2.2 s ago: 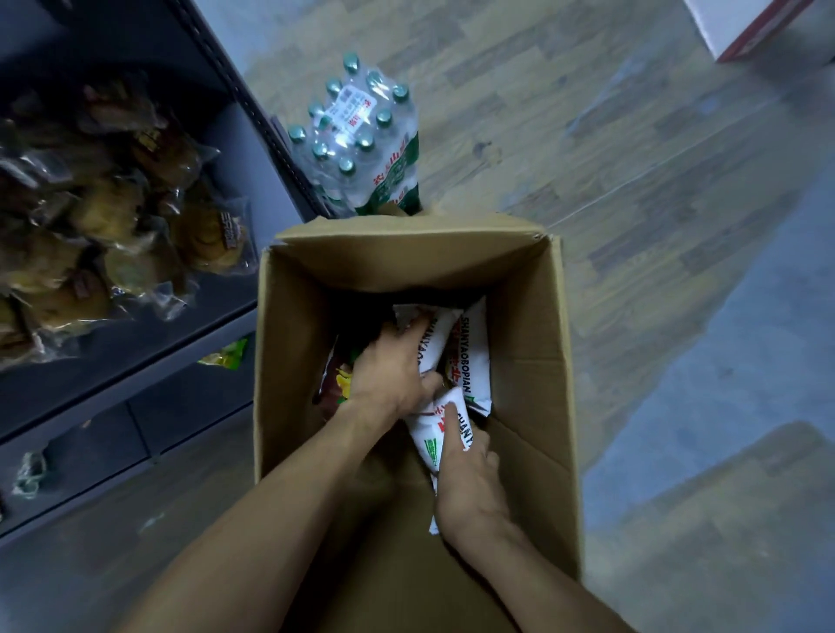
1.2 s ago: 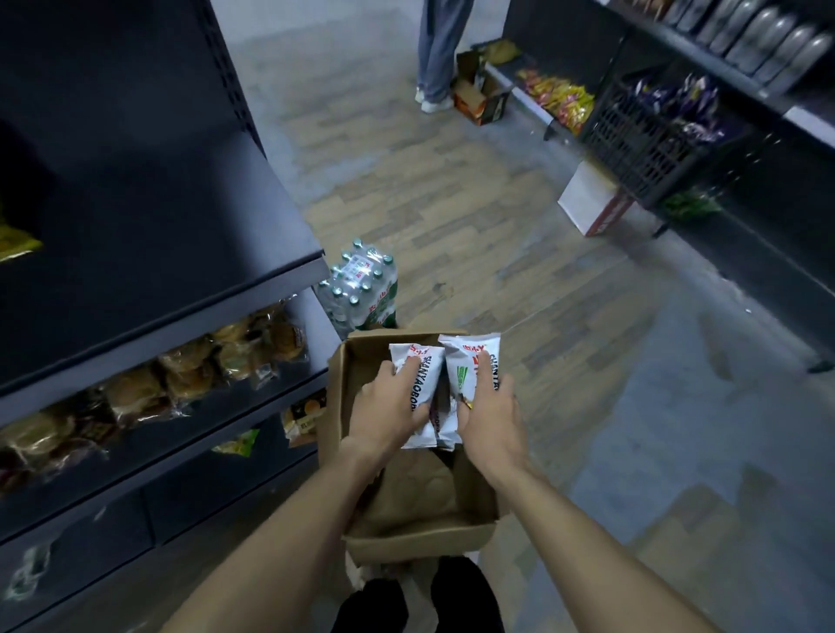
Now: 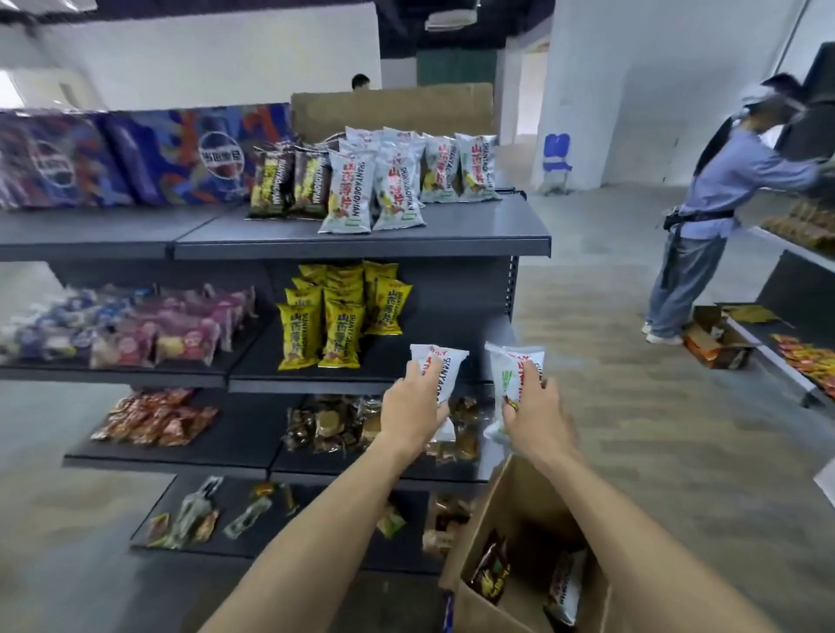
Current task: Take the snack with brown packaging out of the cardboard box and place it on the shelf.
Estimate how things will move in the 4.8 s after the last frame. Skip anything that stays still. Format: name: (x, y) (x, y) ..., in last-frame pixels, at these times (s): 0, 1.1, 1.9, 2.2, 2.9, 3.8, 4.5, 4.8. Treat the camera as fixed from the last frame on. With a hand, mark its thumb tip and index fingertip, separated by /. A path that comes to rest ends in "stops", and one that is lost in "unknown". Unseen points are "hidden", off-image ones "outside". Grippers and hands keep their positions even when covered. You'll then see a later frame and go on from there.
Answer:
white snack bag: (437, 388) (353, 163) (444, 134) (452, 138) (448, 149) (446, 158) (441, 163) (442, 165)
white snack bag: (514, 389) (427, 192) (496, 162) (488, 167) (486, 159) (484, 169) (478, 172) (478, 173)
left hand: (444, 402)/(435, 359) (373, 183)/(359, 134) (455, 151)/(450, 107) (461, 160)/(457, 115) (452, 190)/(446, 148) (449, 199)/(445, 155) (445, 195)/(435, 156) (454, 187)/(454, 166)
right hand: (506, 399)/(524, 364) (410, 200)/(425, 157) (491, 168)/(502, 130) (489, 174)/(501, 137) (487, 163)/(495, 129) (469, 178)/(490, 140) (460, 180)/(481, 146) (469, 183)/(483, 145)

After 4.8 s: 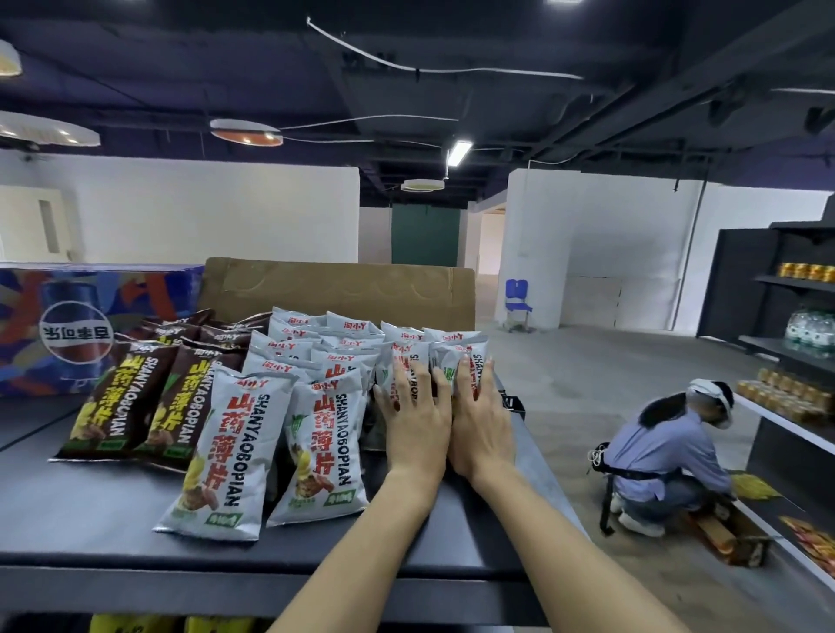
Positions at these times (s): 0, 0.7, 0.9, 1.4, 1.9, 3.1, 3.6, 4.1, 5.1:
left hand: (425, 409)/(426, 377) (482, 439)/(490, 415) (484, 464)/(489, 432) (463, 610)/(451, 556) outside outside outside outside outside
right hand: (448, 405)/(469, 354) (510, 434)/(502, 406) (556, 445)/(543, 426) (522, 611)/(545, 549) outside outside outside outside outside

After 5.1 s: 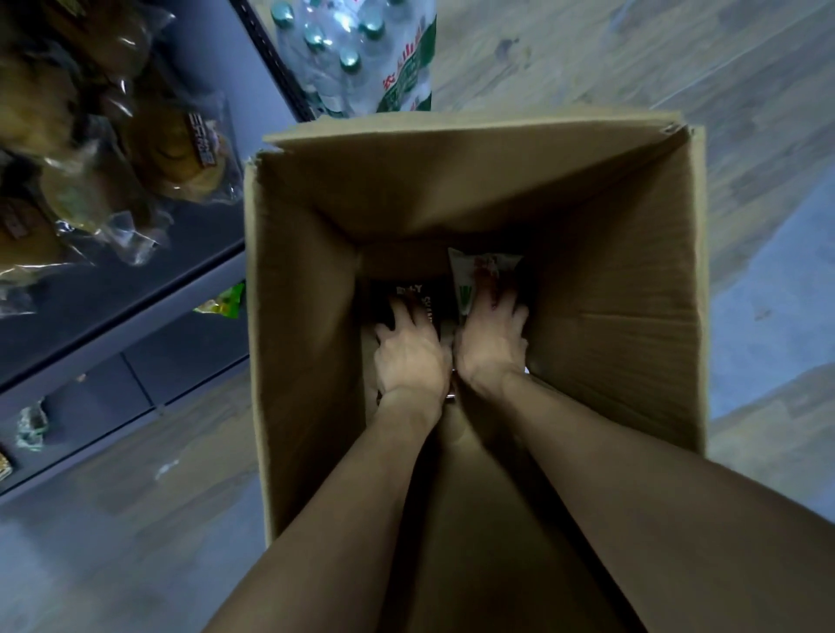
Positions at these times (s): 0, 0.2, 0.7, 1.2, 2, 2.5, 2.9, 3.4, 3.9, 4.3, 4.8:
brown snack bag: (412, 326) (414, 327) (439, 313) hidden hidden hidden hidden hidden hidden hidden hidden
white snack bag: (484, 300) (481, 307) (502, 285) (720, 58) hidden hidden hidden hidden hidden hidden hidden
left hand: (440, 340)/(411, 299) (434, 337)/(408, 298) (464, 349)/(433, 280) unknown
right hand: (464, 328)/(489, 265) (477, 324)/(490, 273) (518, 312)/(538, 245) unknown

